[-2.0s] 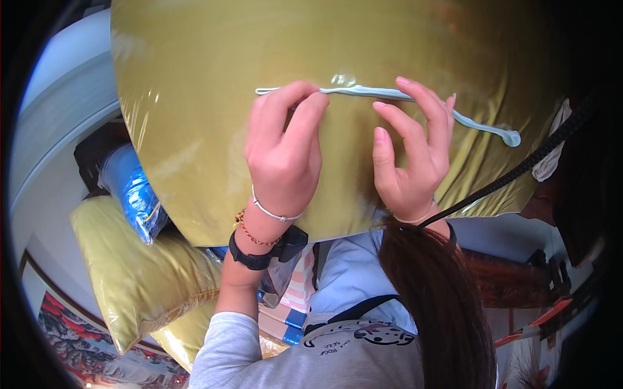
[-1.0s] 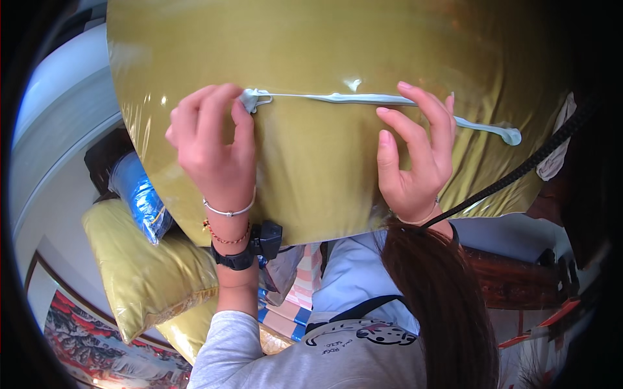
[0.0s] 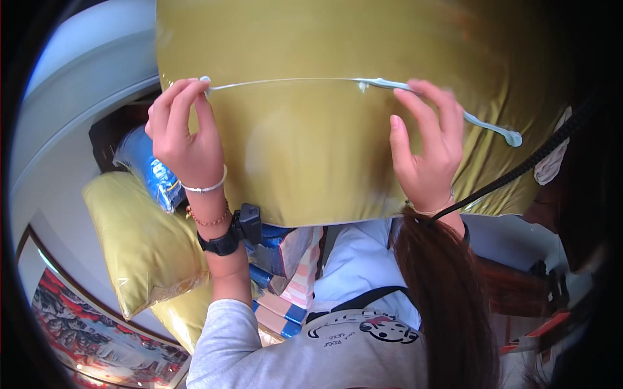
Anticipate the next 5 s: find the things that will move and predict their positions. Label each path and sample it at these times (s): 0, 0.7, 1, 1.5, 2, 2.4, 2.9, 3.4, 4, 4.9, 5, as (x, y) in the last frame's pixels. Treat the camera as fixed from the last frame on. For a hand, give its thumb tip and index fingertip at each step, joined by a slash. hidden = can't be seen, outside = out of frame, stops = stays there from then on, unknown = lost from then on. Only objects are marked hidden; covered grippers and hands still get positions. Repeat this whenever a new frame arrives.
light blue slime putty: (387, 85) (395, 87) (392, 89) (396, 87) (406, 91) (411, 95) (411, 95) (408, 96) (432, 98) (445, 111) (444, 112)
left hand: (198, 88)/(200, 77) (179, 97)/(173, 94) (183, 100)/(177, 93) (190, 95)/(177, 87) (214, 119)/(211, 89) (251, 150)/(223, 107) (417, 189)/(446, 158) (467, 136)/(484, 117) (496, 131)/(499, 128) (439, 82)/(449, 68) (441, 85)/(455, 68)
right hand: (403, 117)/(406, 95) (323, 127)/(303, 91) (318, 133)/(294, 99) (320, 145)/(299, 96) (316, 147)/(297, 98) (337, 143)/(316, 120) (462, 131)/(475, 113) (489, 139)/(500, 128) (508, 141)/(511, 132) (514, 119)/(516, 105) (507, 129)/(510, 116)

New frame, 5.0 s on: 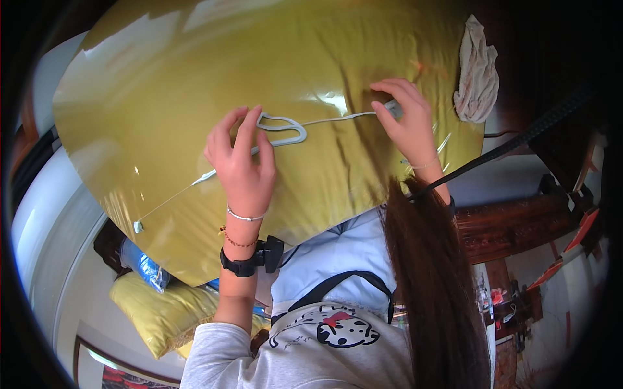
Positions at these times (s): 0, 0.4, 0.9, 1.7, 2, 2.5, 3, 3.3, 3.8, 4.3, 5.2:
light blue slime putty: (292, 139) (301, 135) (300, 126) (299, 132) (303, 132) (309, 126) (302, 123) (300, 127) (304, 134) (300, 117) (325, 118)
left hand: (258, 132)/(259, 109) (294, 142)/(294, 120) (305, 146)/(308, 135) (321, 169)/(327, 160) (332, 172)/(339, 163) (338, 182)/(344, 176) (339, 188)/(344, 182) (339, 188)/(346, 184) (324, 175)/(329, 166) (315, 167)/(301, 125) (335, 139)/(321, 107)
right hand: (379, 103)/(377, 88) (386, 115)/(390, 104) (456, 104)/(454, 89) (411, 89)/(417, 86) (417, 94)/(423, 83) (418, 105)/(424, 102) (414, 95)/(426, 87) (405, 97)/(414, 88) (324, 113)/(325, 102) (314, 120)/(314, 112) (368, 109)/(352, 103)

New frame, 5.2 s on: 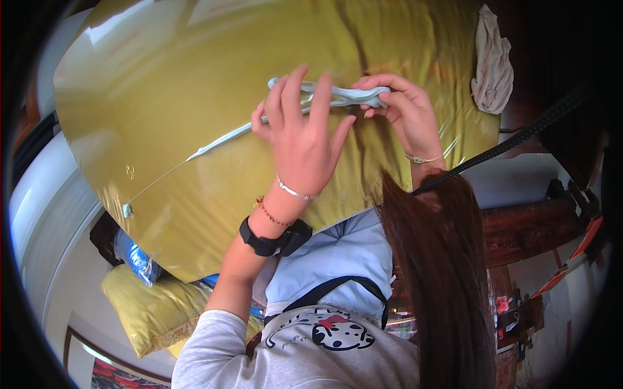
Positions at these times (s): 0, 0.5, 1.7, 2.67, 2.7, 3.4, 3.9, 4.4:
light blue slime putty: (336, 95) (338, 110) (325, 118) (291, 124) (291, 124) (294, 114) (292, 123) (292, 123)
left hand: (346, 119)/(332, 80) (328, 117)/(330, 112) (314, 121)/(317, 119) (292, 130)/(285, 128) (293, 129)/(286, 126) (309, 138)/(312, 124) (340, 184)/(350, 165) (351, 196)/(358, 177)
right hand: (382, 88)/(365, 81) (385, 96)/(386, 88) (433, 91)/(435, 83) (438, 83)/(453, 82) (439, 83)/(453, 81) (430, 90)/(439, 77) (429, 109)/(432, 99) (390, 124)/(393, 111)

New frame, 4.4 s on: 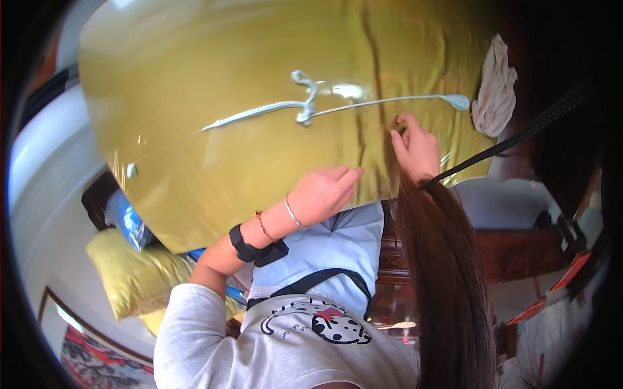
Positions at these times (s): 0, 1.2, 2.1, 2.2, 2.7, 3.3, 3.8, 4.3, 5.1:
light blue slime putty: (307, 109) (181, 143) (201, 132) (204, 130) (219, 123) (207, 119) (252, 114) (287, 111) (330, 119)
left hand: (350, 189)/(358, 172) (154, 186)/(133, 176) (161, 176)/(146, 161) (162, 176)/(148, 160) (152, 196)/(146, 185) (147, 196)/(140, 187) (147, 190)/(142, 181) (146, 183)/(143, 176) (146, 179)/(142, 173)
right hand: (394, 129)/(399, 118) (272, 177)/(261, 167) (265, 166)/(264, 159) (266, 166)/(265, 158) (216, 199)/(201, 182) (198, 195)/(176, 145) (226, 133)/(226, 72) (288, 152)/(288, 107) (457, 103)/(465, 104)

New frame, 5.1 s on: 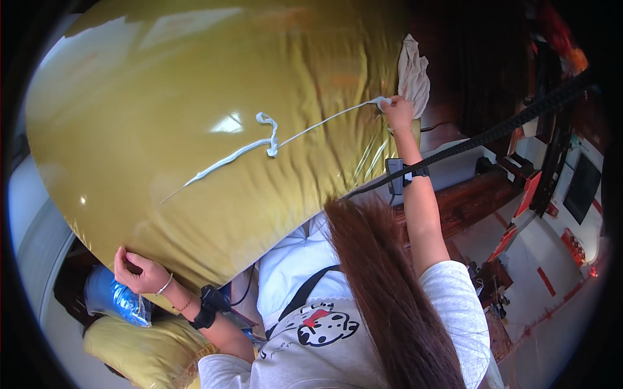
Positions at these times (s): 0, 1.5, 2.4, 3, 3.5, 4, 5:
light blue slime putty: (272, 144) (253, 156) (162, 219) (323, 145) (466, 178) (408, 184) (251, 210)
beige cleaning cloth: (413, 76) (413, 76) (413, 76) (413, 76) (413, 76) (413, 76) (394, 71)
left hand: (125, 251)/(119, 245) (130, 243)/(122, 239) (135, 241)/(126, 237) (133, 233)/(125, 231) (127, 210)/(118, 209) (433, 243)/(429, 182) (257, 197)/(249, 206)
right hand: (381, 99)/(388, 98) (260, 156)/(263, 150) (185, 214)/(178, 210) (339, 116)/(318, 130) (497, 162)/(478, 190) (427, 204)/(403, 203) (391, 83)/(395, 80)

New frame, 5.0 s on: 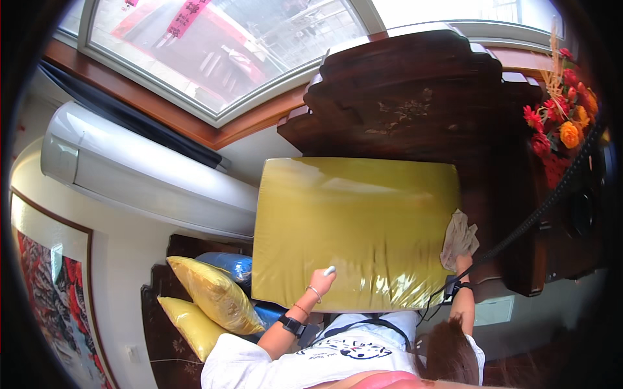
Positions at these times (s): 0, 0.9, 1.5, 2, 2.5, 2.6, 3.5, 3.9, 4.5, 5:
light blue slime putty: (330, 270) (322, 250) (310, 251) (305, 253) (275, 257) (274, 255) (280, 258) (280, 259) (350, 257) (337, 254)
beige cleaning cloth: (458, 239) (368, 211) (290, 168) (364, 170) (480, 204) (482, 207) (313, 176) (294, 186) (438, 212) (452, 218)
left hand: (336, 270)/(331, 275) (322, 254)/(323, 243) (303, 254)/(315, 247) (295, 254)/(300, 255) (270, 250)/(270, 255) (270, 249)/(269, 255) (277, 253)/(285, 264) (278, 253)/(280, 266) (347, 245)/(348, 253) (322, 265)/(329, 248)
right hand: (456, 249)/(462, 248) (350, 221)/(356, 206) (280, 176)/(274, 166) (357, 180)/(355, 166) (469, 208)/(475, 199) (472, 213)/(478, 204) (310, 192)/(302, 188) (285, 213)/(281, 211) (446, 241)/(441, 235) (442, 228)/(448, 217)

